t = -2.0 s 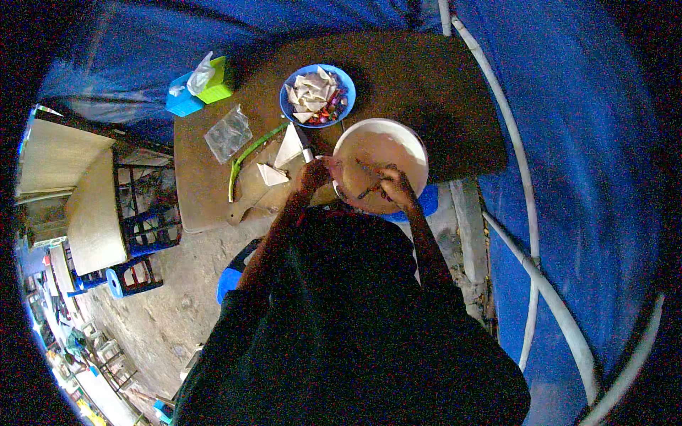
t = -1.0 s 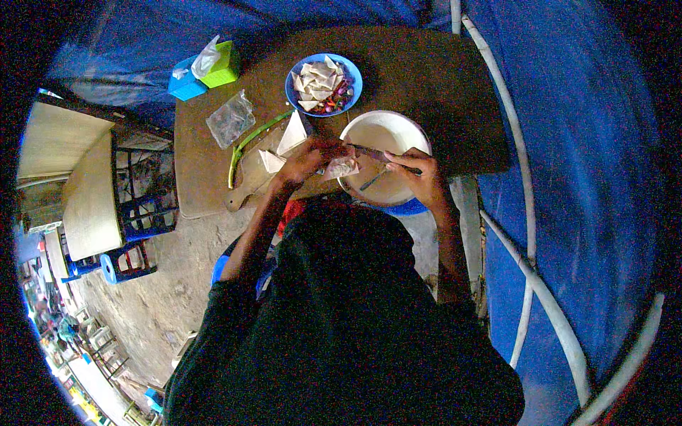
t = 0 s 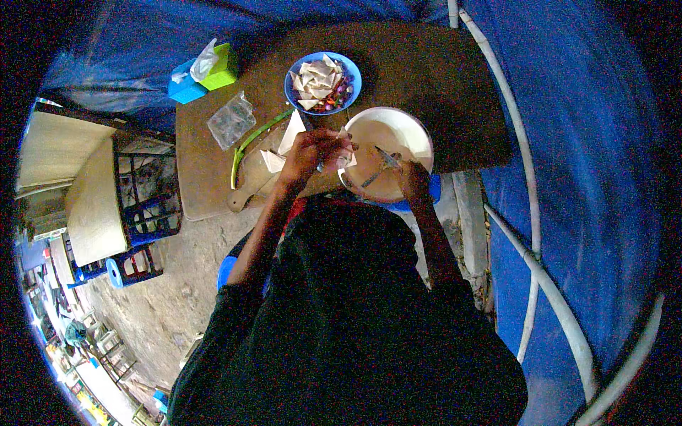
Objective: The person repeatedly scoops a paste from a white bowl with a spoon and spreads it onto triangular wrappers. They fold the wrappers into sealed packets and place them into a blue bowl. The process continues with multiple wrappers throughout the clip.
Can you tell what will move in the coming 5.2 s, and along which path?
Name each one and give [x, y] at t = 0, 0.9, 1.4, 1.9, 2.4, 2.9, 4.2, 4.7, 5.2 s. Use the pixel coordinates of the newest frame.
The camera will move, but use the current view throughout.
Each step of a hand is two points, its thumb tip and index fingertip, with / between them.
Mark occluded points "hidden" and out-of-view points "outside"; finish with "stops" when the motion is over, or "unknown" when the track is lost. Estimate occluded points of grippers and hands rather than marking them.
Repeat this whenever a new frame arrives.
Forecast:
knife with pale teal handle: [395, 163] hidden hidden hidden hidden hidden hidden hidden [254, 170]
triangular dough wrapper: [343, 155] [365, 157] [369, 144] [358, 140] [356, 140] [363, 153] [355, 153] [347, 150] [316, 104]
left hand: [336, 138]/[345, 138] [353, 155]/[358, 155] [340, 148]/[354, 151] [340, 148]/[354, 147] [347, 144]/[354, 143] [358, 157]/[361, 150] [353, 161]/[348, 149] [335, 160]/[336, 156] [251, 178]/[256, 177]
right hand: [393, 170]/[402, 162] [379, 142]/[373, 144] [383, 144]/[383, 136] [373, 149]/[369, 135] [366, 159]/[368, 135] [369, 153]/[367, 147] [363, 159]/[361, 144] [355, 161]/[358, 153] [323, 110]/[315, 101]

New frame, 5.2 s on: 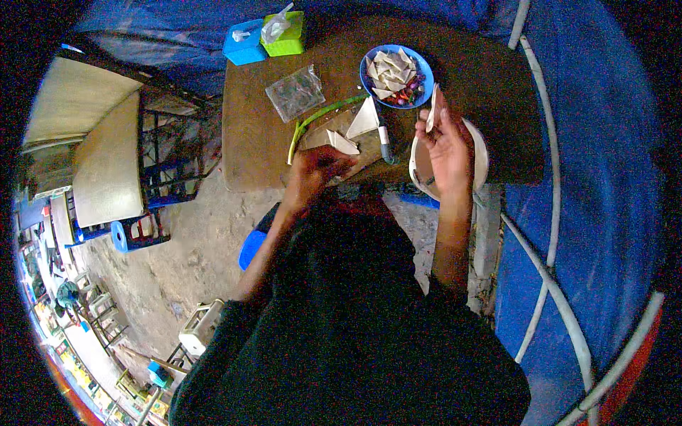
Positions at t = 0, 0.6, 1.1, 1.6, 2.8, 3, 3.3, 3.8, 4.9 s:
knife with pale teal handle: [476, 198] [476, 198] [476, 198] [476, 198] [469, 171] [467, 166] [459, 165] [463, 168] [494, 182]
triangular dough wrapper: [433, 109] [347, 134] [405, 79] [395, 71] hidden hidden hidden hidden hidden
triangular dough wrapper: [342, 143] [342, 143] [342, 143] [342, 143] [327, 143] [342, 143] [384, 141] [404, 141] [423, 139]
left hand: [347, 163]/[350, 162] [330, 124]/[336, 127] [326, 116]/[336, 119] [311, 145]/[319, 151] [321, 151]/[312, 153] [344, 142]/[337, 141] [380, 142]/[380, 124] [403, 154]/[402, 122] [411, 142]/[416, 140]
right hand: [441, 117]/[430, 105] [350, 144]/[344, 132] [409, 96]/[402, 93] [396, 102]/[388, 102] [455, 175]/[455, 165] [451, 169]/[450, 154] [439, 171]/[437, 160] [438, 164]/[436, 154] [460, 185]/[456, 168]

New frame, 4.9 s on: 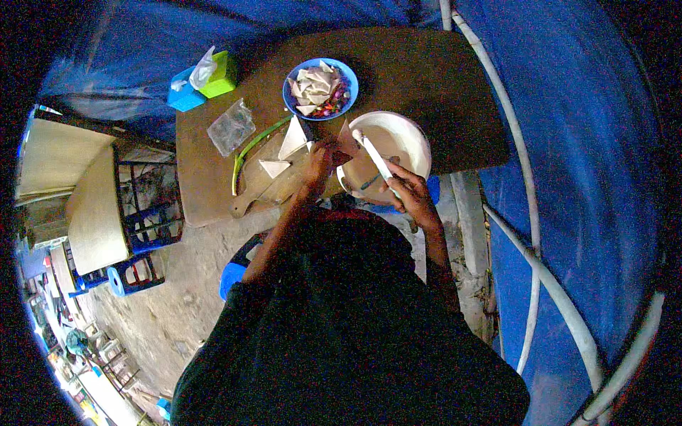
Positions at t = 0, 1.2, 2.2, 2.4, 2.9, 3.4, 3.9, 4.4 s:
knife with pale teal handle: [380, 164] [519, 134] [469, 103] [461, 106] [436, 106] [445, 128] [451, 141] [444, 139]
triangular dough wrapper: [344, 144] [376, 153] [362, 154] [356, 136] [359, 139] [366, 134] [362, 143] [363, 141]
left hand: [329, 150]/[341, 147] [366, 146]/[363, 113] [352, 138]/[356, 120] [357, 131]/[361, 138] [351, 144]/[355, 125] [353, 140]/[359, 147] [349, 144]/[359, 146] [348, 144]/[358, 146]
right hand: [389, 181]/[384, 164] [380, 152]/[383, 139] [374, 139]/[374, 139] [376, 129]/[374, 128] [371, 142]/[371, 138] [386, 140]/[380, 137] [375, 137]/[372, 134] [375, 138]/[371, 137]

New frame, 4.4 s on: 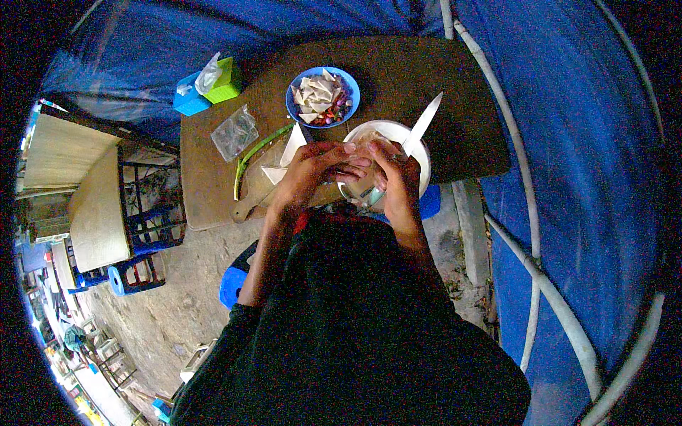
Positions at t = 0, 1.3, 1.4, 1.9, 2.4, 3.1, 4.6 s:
knife with pale teal handle: [409, 144] [403, 141] [400, 141] [410, 143] [392, 171] [402, 150] [350, 123]
triangular dough wrapper: [362, 149] [358, 164] [356, 169] [369, 156] [360, 159] [364, 166] [316, 97]
left hand: [346, 152]/[357, 154] [353, 163]/[358, 165] [353, 167]/[357, 169] [341, 165]/[357, 170] [340, 166]/[354, 160] [347, 171]/[354, 167] [248, 189]/[255, 193]
right hand: [373, 147]/[370, 145] [372, 157]/[375, 150] [370, 159]/[371, 151] [377, 151]/[381, 147] [368, 171]/[367, 156] [367, 165]/[368, 159] [335, 111]/[338, 111]

